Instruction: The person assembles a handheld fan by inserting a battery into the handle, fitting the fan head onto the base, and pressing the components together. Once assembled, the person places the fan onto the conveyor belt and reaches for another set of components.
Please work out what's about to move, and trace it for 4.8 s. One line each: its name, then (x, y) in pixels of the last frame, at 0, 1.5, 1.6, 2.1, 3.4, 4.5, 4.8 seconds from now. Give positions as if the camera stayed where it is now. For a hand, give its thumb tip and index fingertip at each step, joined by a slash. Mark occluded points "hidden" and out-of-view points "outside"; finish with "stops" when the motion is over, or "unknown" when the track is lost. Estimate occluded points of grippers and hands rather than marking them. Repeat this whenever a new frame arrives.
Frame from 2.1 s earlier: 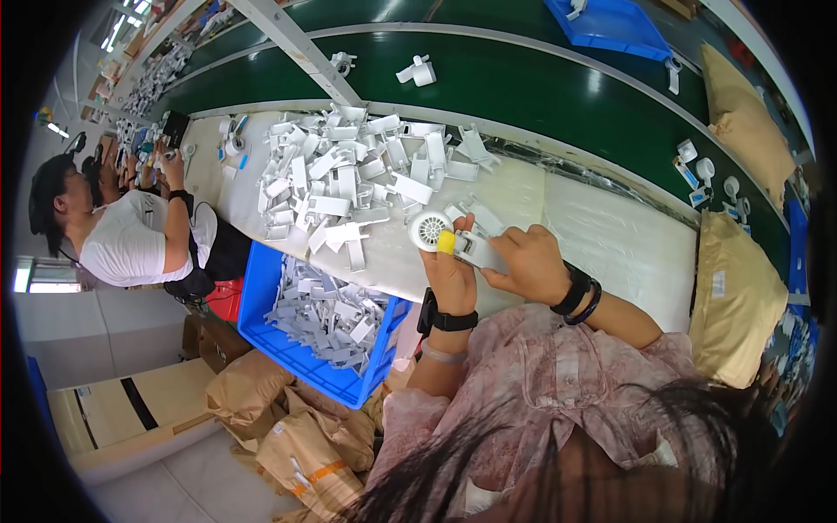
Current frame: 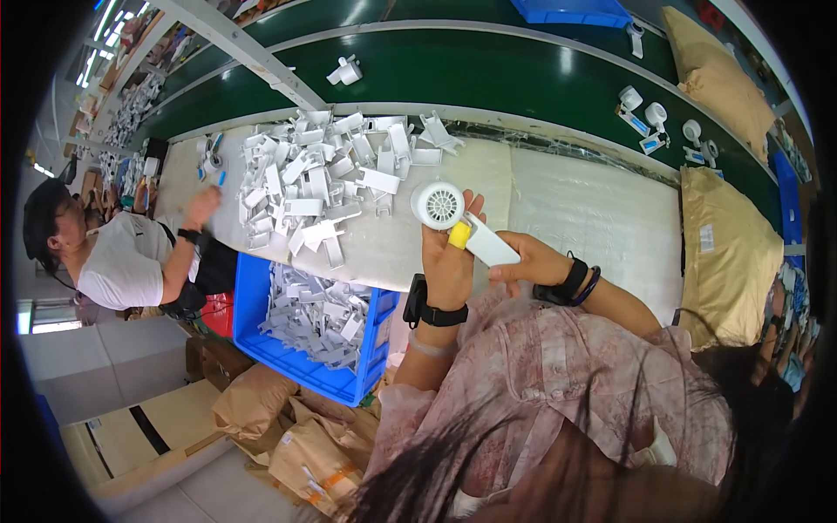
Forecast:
white handheld fan with closed handle: (464, 225) (474, 241) (475, 241) (469, 245) (482, 218) (488, 210) (497, 218)
left hand: (463, 220)/(444, 194) (483, 249)/(459, 203) (484, 249)/(459, 202) (483, 248)/(455, 195) (465, 200)/(479, 189) (494, 213)/(476, 184) (501, 222)/(480, 188)
right hand: (490, 271)/(485, 260) (505, 298)/(504, 266) (505, 297)/(504, 268) (499, 291)/(500, 264) (509, 262)/(509, 211) (507, 253)/(513, 203) (514, 252)/(510, 227)

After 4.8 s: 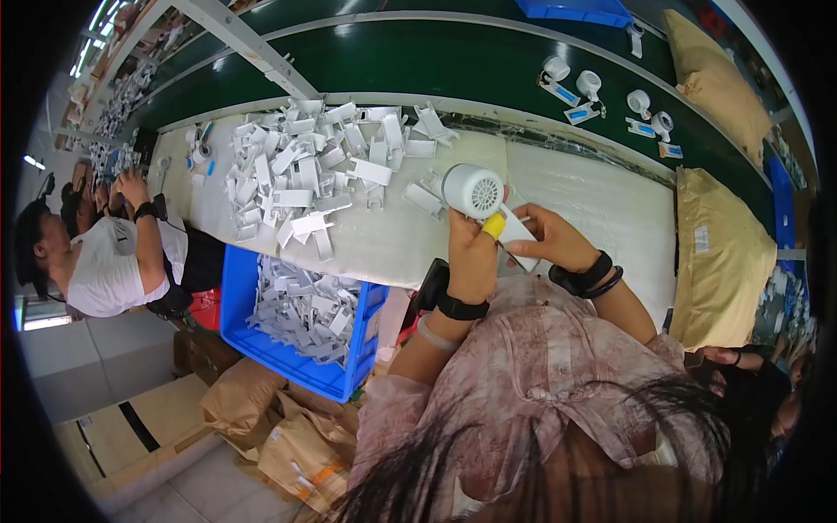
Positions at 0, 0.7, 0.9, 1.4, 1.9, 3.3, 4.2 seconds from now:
white handheld fan with closed handle: (493, 212) (489, 197) (490, 195) (492, 195) (507, 206) (518, 216) (513, 212)
left hand: (497, 216)/(476, 180) (486, 200)/(465, 171) (487, 199)/(468, 173) (486, 200)/(468, 171) (505, 212)/(486, 173) (489, 220)/(502, 177) (503, 201)/(475, 168)
right hand: (509, 247)/(506, 221) (515, 240)/(505, 246) (518, 231)/(506, 242) (517, 235)/(503, 238) (517, 224)/(500, 233) (512, 265)/(526, 222) (516, 247)/(510, 230)

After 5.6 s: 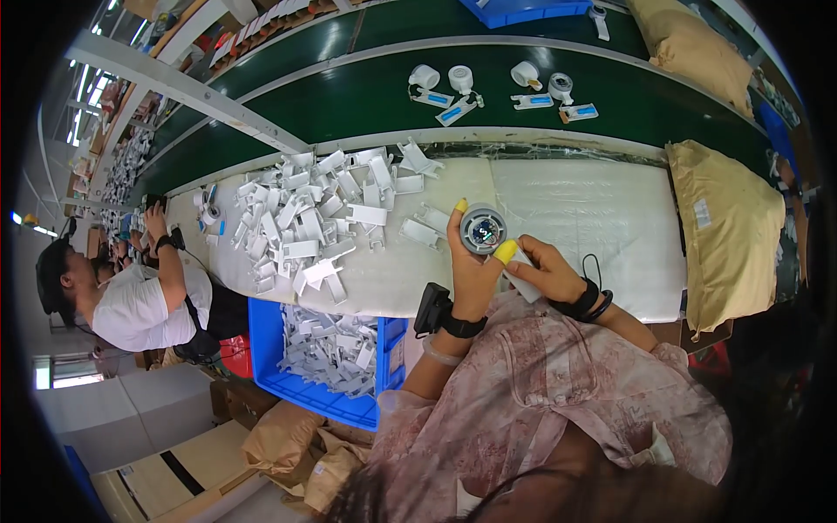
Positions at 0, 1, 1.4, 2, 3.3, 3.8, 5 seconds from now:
white handheld fan with closed handle: (498, 248) (592, 137) (610, 92) (512, 74) stops
white fan head and open handle with blue battery: (428, 86) (428, 86) (401, 104) (387, 97) (522, 238) (552, 239) (561, 241)
left hand: (509, 246)/(462, 203) (433, 181)/(433, 165) (395, 118)/(377, 123) (376, 102)/(374, 101) (511, 242)/(513, 221) (527, 255)/(535, 229) (541, 254)/(539, 227)
right hand: (510, 268)/(509, 261) (593, 150)/(590, 152) (609, 114)/(616, 104) (576, 174)/(578, 152) (549, 238)/(548, 229) (553, 249)/(554, 242) (553, 251)/(555, 243)

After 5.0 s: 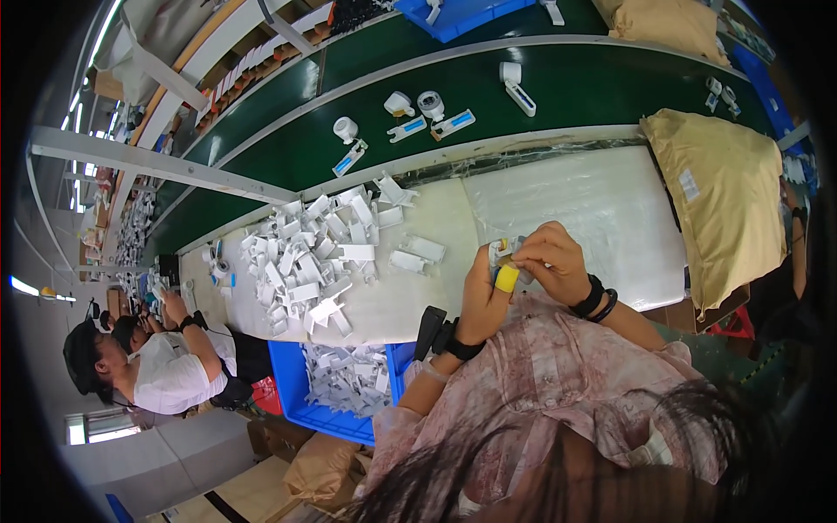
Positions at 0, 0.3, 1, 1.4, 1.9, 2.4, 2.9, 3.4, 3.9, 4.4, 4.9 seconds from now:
white fan head and open handle with blue battery: (507, 260) (507, 260) (505, 257) (499, 250) (515, 179) (567, 105) (539, 95) stops
white fan head and open handle with blue battery: (348, 144) (348, 144) (348, 144) (348, 144) (348, 144) (305, 139) (310, 102) (464, 131) (540, 181) (545, 213) (555, 223)
left hand: (509, 268)/(504, 242) (507, 268)/(503, 244) (509, 265)/(507, 245) (503, 263)/(505, 244) (411, 213)/(408, 198) (335, 182)/(325, 177) (359, 174)/(358, 168) (469, 229)/(472, 222) (507, 230)/(505, 211) (506, 250)/(507, 222) (515, 268)/(520, 233)
right hand: (519, 263)/(518, 256) (521, 263)/(518, 257) (520, 263)/(519, 257) (517, 264)/(515, 256) (539, 178)/(540, 177) (581, 104)/(579, 98) (488, 182)/(484, 170) (501, 249)/(496, 248) (536, 220)/(533, 213) (537, 241)/(539, 235) (531, 254)/(535, 247)

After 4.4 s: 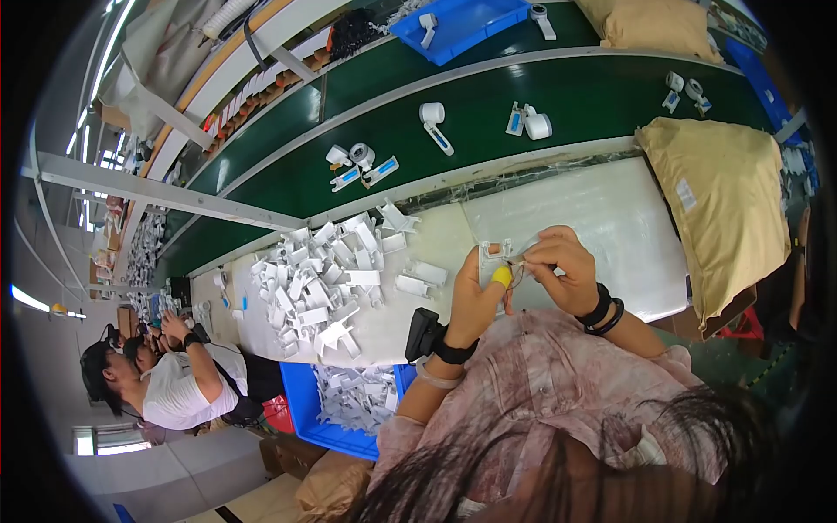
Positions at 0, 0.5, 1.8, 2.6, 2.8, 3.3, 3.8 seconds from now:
white fan head and open handle with blue battery: (501, 264) (515, 270) (506, 263) (550, 120) (524, 109) (498, 115) (498, 115)
white fan head and open handle with blue battery: (341, 167) (341, 167) (341, 167) (311, 180) (310, 182) (352, 172) (516, 223)
gray-rimmed fan head and open handle with blue battery: (370, 165) (370, 165) (370, 165) (370, 165) (370, 165) (336, 164) (522, 222)
left hand: (501, 275)/(501, 248) (510, 292)/(513, 257) (510, 273)/(513, 256) (340, 201)/(326, 192) (335, 196)/(328, 189) (361, 194)/(361, 188) (517, 245)/(526, 240)
right hand: (530, 265)/(531, 260) (524, 278)/(527, 272) (521, 277)/(522, 272) (576, 114)/(577, 111) (565, 109)/(564, 104) (559, 178)/(557, 172) (537, 248)/(534, 232)

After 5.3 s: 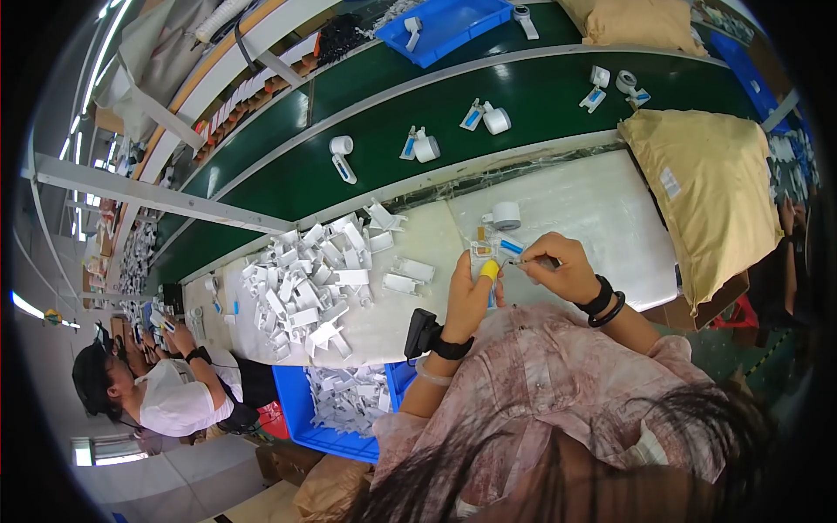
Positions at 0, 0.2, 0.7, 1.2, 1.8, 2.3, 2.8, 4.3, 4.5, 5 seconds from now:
white fan head and open handle with blue battery: (485, 269) (486, 269) (487, 271) (502, 272) (504, 274) (500, 273) (502, 273) (475, 205) (454, 142) (428, 112)
left hand: (489, 268)/(490, 253) (487, 269)/(489, 253) (490, 275)/(487, 256) (507, 290)/(506, 264) (505, 292)/(507, 269) (503, 281)/(507, 267) (502, 279)/(508, 273) (461, 195)/(467, 190) (444, 137)/(450, 138) (462, 221)/(453, 205)
right hand: (528, 265)/(528, 257) (525, 266)/(523, 262) (524, 270)/(520, 259) (518, 281)/(518, 273) (519, 280)/(517, 273) (518, 280)/(516, 273) (519, 278)/(516, 273) (538, 247)/(536, 239) (545, 242)/(544, 235) (513, 238)/(504, 228)

